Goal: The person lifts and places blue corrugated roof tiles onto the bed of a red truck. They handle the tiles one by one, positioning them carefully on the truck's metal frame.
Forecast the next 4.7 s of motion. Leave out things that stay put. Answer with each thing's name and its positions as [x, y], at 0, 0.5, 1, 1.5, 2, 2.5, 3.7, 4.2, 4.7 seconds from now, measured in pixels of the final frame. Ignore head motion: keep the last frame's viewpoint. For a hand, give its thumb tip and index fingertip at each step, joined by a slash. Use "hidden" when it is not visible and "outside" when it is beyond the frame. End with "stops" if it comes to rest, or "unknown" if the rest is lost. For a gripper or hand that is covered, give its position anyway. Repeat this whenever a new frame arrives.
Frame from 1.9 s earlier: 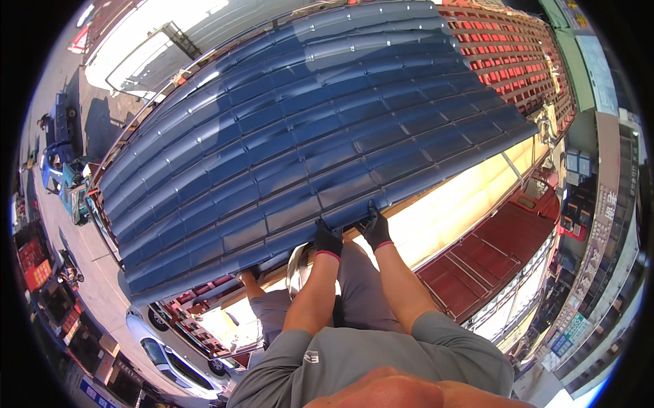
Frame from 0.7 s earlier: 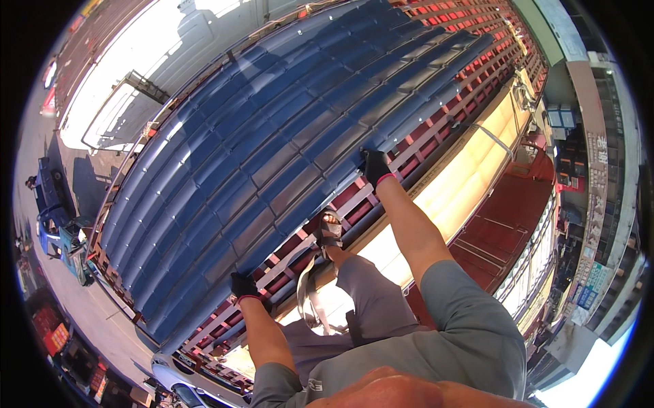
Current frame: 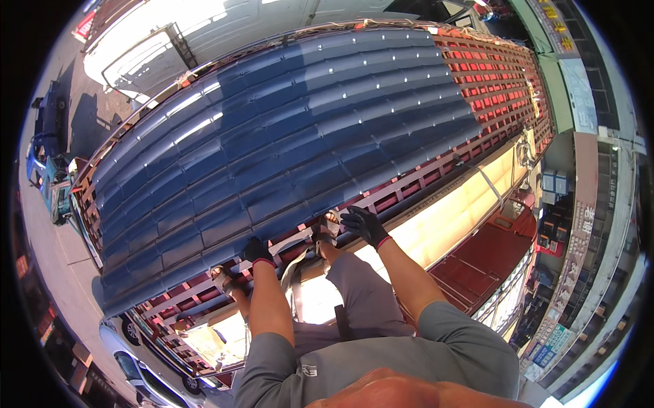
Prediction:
blue corrugated roof tile sheet: [274, 148] [192, 195] stops
blue corrugated roof tile sheet: hidden [115, 331] [115, 331] [115, 331] [115, 331] [115, 331] [110, 320] [99, 366] outside
left hand: [266, 243]/[256, 238] [290, 254]/[290, 255] [192, 289]/[195, 287] [206, 373]/[208, 370] [218, 366]/[220, 362] [128, 357]/[124, 358] [134, 345]/[136, 345] [138, 395]/[138, 393] outside
right hand: [358, 209]/[348, 209] [357, 223]/[353, 222] [257, 264]/[256, 253] [163, 292]/[165, 285] [126, 299]/[130, 296] [103, 325]/[92, 324] [107, 314]/[107, 312] [94, 350]/[93, 347] [115, 389]/[112, 385]

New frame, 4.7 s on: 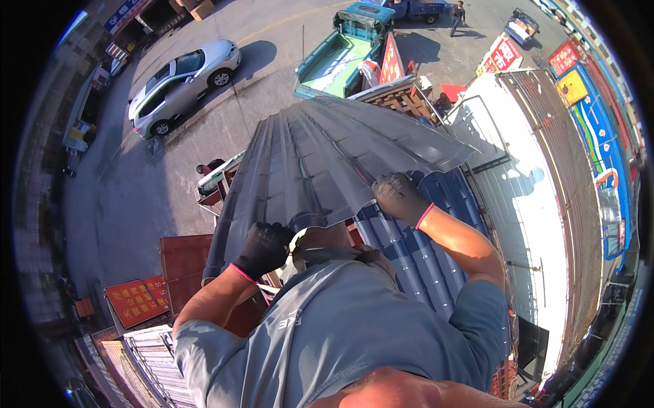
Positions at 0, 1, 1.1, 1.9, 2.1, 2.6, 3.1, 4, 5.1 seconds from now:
blue corrugated roof tile sheet: [319, 148] [335, 161] [336, 161] [401, 251] [396, 236] [400, 224] [411, 191] [382, 182] [449, 307]
left hand: [286, 242]/[289, 238] [237, 253]/[239, 261] [237, 255]/[239, 263] [282, 324]/[287, 322] [302, 314]/[310, 311] [369, 297]/[368, 307] [413, 294]/[410, 299] [318, 196]/[320, 204] [408, 337]/[406, 338]
right hand: [380, 196]/[381, 193] [382, 224]/[383, 219] [384, 226]/[385, 222] [459, 319]/[460, 314] [475, 293]/[475, 288] [485, 282]/[485, 273] [443, 333]/[438, 330] [449, 321]/[447, 320] [432, 370]/[428, 366]

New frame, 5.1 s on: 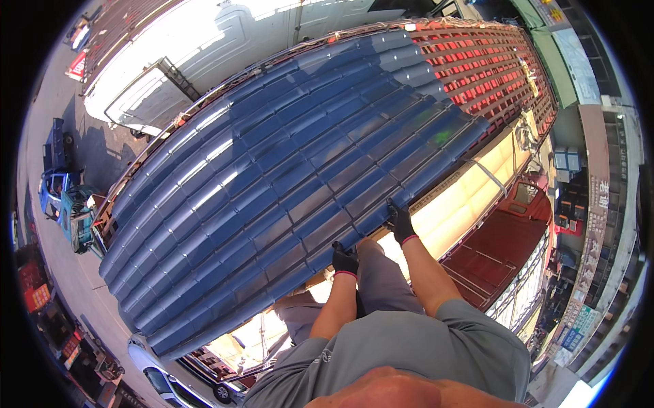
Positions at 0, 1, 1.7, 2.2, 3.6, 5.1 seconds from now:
blue corrugated roof tile sheet: [281, 189] [284, 176] [300, 162] [295, 156] [221, 163] [221, 163]
left hand: [334, 239]/[339, 235] [245, 308]/[238, 303] [310, 243]/[295, 241] [288, 239]/[275, 239] [258, 310]/[261, 308] [243, 383]/[246, 377]
right hand: [391, 201]/[387, 201] [420, 163]/[417, 166] [376, 197]/[377, 192] [364, 184]/[364, 182] [280, 222]/[281, 216] [172, 322]/[173, 315]

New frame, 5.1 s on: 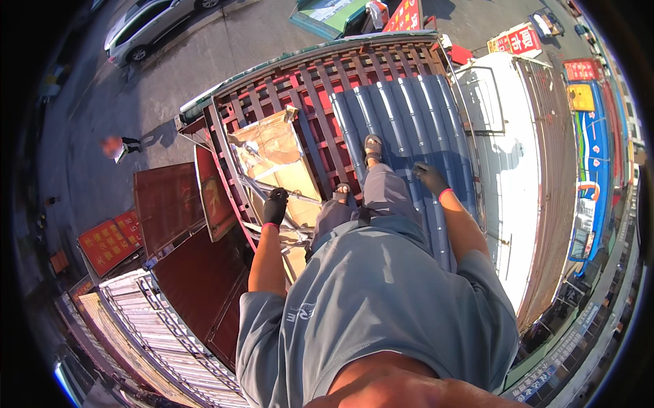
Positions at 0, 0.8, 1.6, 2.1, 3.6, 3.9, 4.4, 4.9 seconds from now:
left hand: [285, 191]/[286, 191] [291, 181]/[290, 182] [232, 97]/[235, 99] [248, 109]/[251, 112] [233, 142]/[235, 145] [239, 160]/[244, 160] [274, 177]/[277, 183] [283, 170]/[288, 173]
right hand: [414, 176]/[412, 172] [418, 118]/[418, 116] [409, 129]/[410, 134] [399, 107]/[396, 104] [397, 145]/[398, 149] [392, 97]/[393, 100] [410, 117]/[409, 119] [392, 87]/[393, 88]

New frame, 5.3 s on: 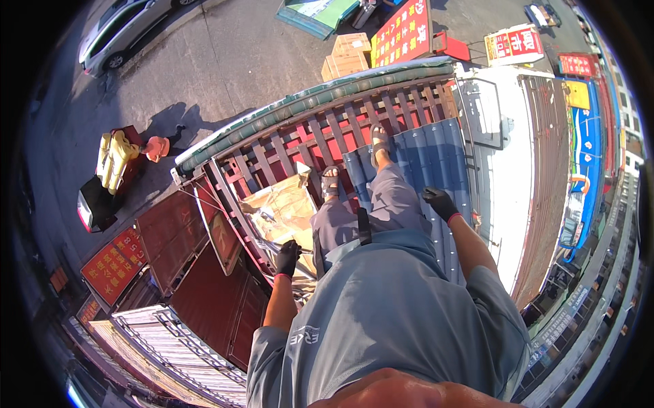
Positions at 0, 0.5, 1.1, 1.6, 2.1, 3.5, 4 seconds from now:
left hand: [295, 242]/[296, 241] [285, 220]/[287, 221] [300, 206]/[298, 206] [335, 184]/[334, 174] [360, 131]/[363, 127] [346, 161]/[341, 162] [327, 145]/[323, 144]
right hand: [423, 195]/[425, 191] [416, 232]/[414, 231] [410, 244]/[406, 240] [407, 221]/[410, 213] [392, 177]/[400, 174] [366, 173]/[370, 164] [344, 143]/[345, 131]

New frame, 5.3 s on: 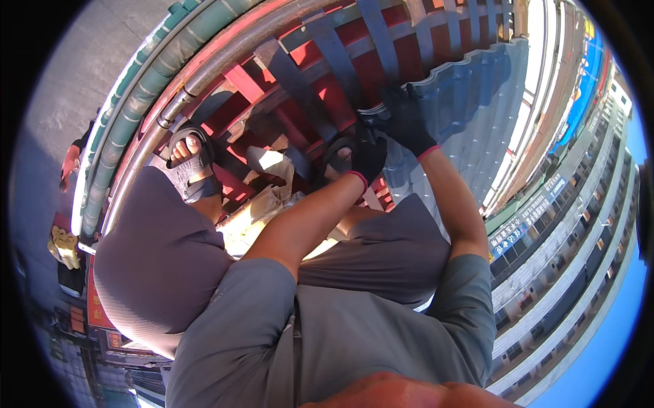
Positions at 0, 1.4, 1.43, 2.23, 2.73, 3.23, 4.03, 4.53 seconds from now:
left hand: [385, 141]/[377, 125] [357, 119]/[360, 124] [357, 119]/[360, 124] [364, 130]/[361, 130] [372, 129]/[367, 125] [379, 139]/[373, 131] [379, 141]/[372, 133] [382, 144]/[372, 132]
right hand: [374, 119]/[381, 92] [386, 124]/[383, 105] [386, 124]/[383, 105] [386, 125]/[383, 104] [388, 124]/[384, 105] stops

